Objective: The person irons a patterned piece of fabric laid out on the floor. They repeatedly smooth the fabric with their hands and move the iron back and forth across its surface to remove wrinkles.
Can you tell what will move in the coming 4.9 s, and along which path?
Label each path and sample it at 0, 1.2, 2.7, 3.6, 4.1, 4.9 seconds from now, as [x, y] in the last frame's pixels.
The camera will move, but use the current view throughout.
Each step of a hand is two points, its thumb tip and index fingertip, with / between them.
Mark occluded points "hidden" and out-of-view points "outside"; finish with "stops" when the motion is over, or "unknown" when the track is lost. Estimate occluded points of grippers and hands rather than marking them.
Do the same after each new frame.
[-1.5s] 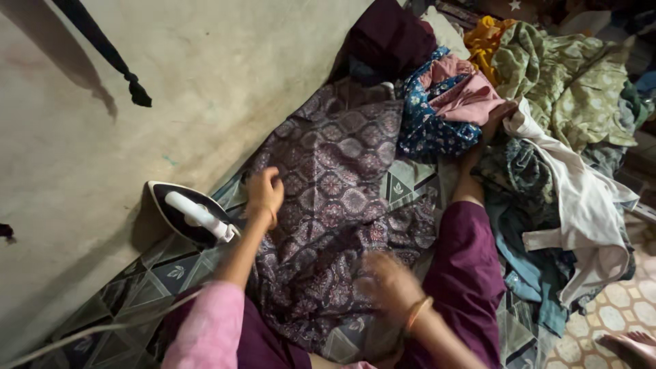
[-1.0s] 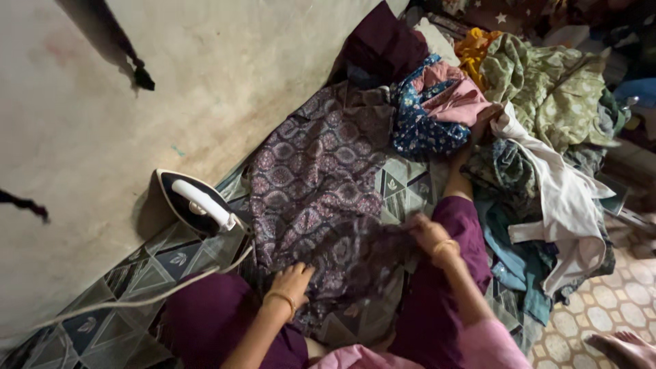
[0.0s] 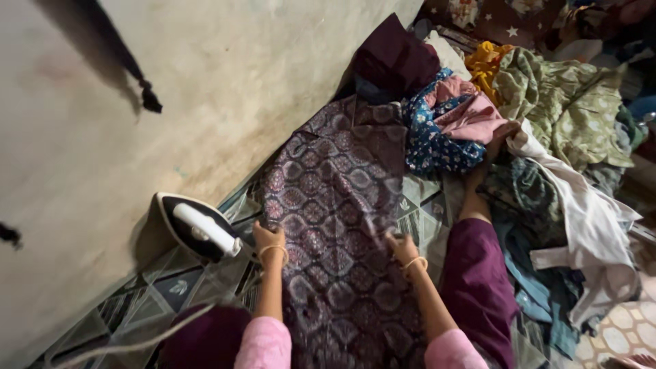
purple patterned garment: [338, 225] [354, 208] [353, 257] [342, 218] [339, 213] [350, 237]
left hand: [277, 220]/[255, 215] [289, 264]/[291, 265] [301, 339]/[298, 307] [290, 201]/[283, 205] [304, 203]/[286, 189] [227, 237]/[204, 232]
right hand: [385, 232]/[397, 234] [406, 259]/[413, 248] [492, 284]/[498, 276] [386, 189]/[395, 198] [370, 183]/[382, 175] [337, 310]/[344, 279]

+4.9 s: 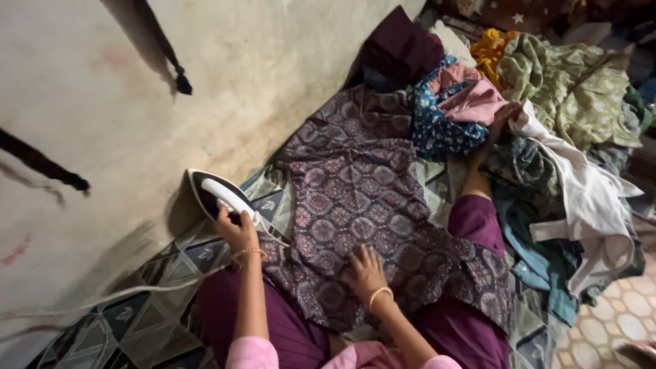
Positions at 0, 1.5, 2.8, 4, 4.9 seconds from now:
black and white corded iron: [222, 200] [334, 235] [327, 245] [327, 254] [318, 251]
left hand: [248, 211]/[229, 207] [337, 220]/[330, 228] [312, 271]/[313, 274] [308, 219]/[298, 217] [299, 204]/[293, 207]
right hand: [348, 277]/[355, 250] [381, 260]/[382, 249] [317, 301]/[311, 314] [321, 246]/[330, 226] [312, 247]/[314, 227]

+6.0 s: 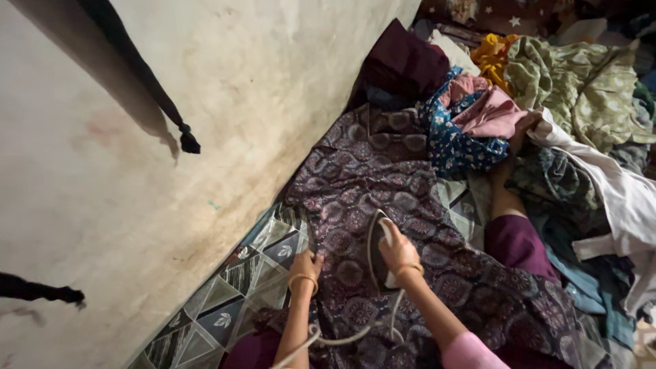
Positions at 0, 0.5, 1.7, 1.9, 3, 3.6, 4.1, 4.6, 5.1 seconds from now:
purple patterned garment: [374, 225] [372, 231] [379, 240] [374, 240] [385, 238] [389, 239] [368, 235] [374, 230] [378, 237]
black and white corded iron: [384, 251] [423, 243] [430, 277] [429, 261] [363, 318] [347, 249] [399, 232] [433, 241] [424, 302]
left hand: [322, 256]/[312, 258] [321, 257]/[312, 260] [325, 256]/[314, 260] [328, 259]/[315, 259] [320, 251]/[311, 254] [321, 251]/[309, 253] [323, 255]/[312, 255] [325, 257]/[314, 260] [332, 278]/[316, 270]
right hand: [385, 239]/[387, 220] [429, 230]/[433, 213] [436, 265]/[440, 245] [434, 250]/[441, 231] [359, 313]/[355, 289] [346, 237]/[347, 219] [403, 218]/[408, 202] [439, 225]/[447, 211] [426, 278]/[431, 260]

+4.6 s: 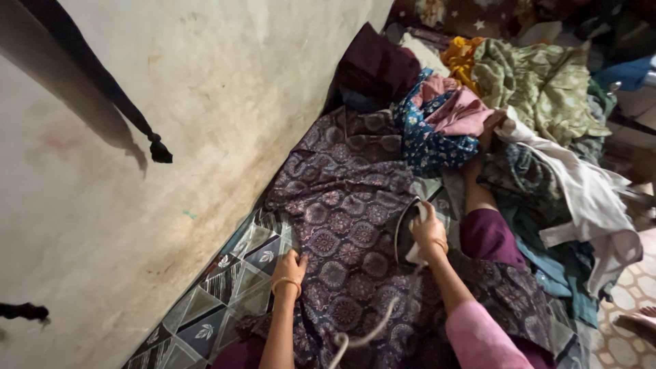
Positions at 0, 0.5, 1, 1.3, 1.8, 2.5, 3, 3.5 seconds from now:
purple patterned garment: [354, 225] [354, 228] [350, 267] [352, 250] [360, 241] [349, 231] [358, 239] [351, 233]
black and white corded iron: [412, 233] [404, 291] [481, 276] [526, 293] [481, 270] [394, 285] [395, 292] [395, 261]
left hand: [307, 256]/[297, 259] [315, 276]/[299, 269] [291, 366]/[262, 332] [421, 324]/[411, 279] outside/[417, 338] [292, 270]/[274, 271] [291, 265]/[282, 251] [279, 258]/[282, 240]
right hand: [417, 217]/[424, 203] [406, 269]/[411, 251] [496, 260]/[508, 232] [552, 279]/[563, 247] [482, 255]/[496, 224] [386, 273]/[390, 250] [391, 282]/[394, 258] [397, 247]/[401, 228]

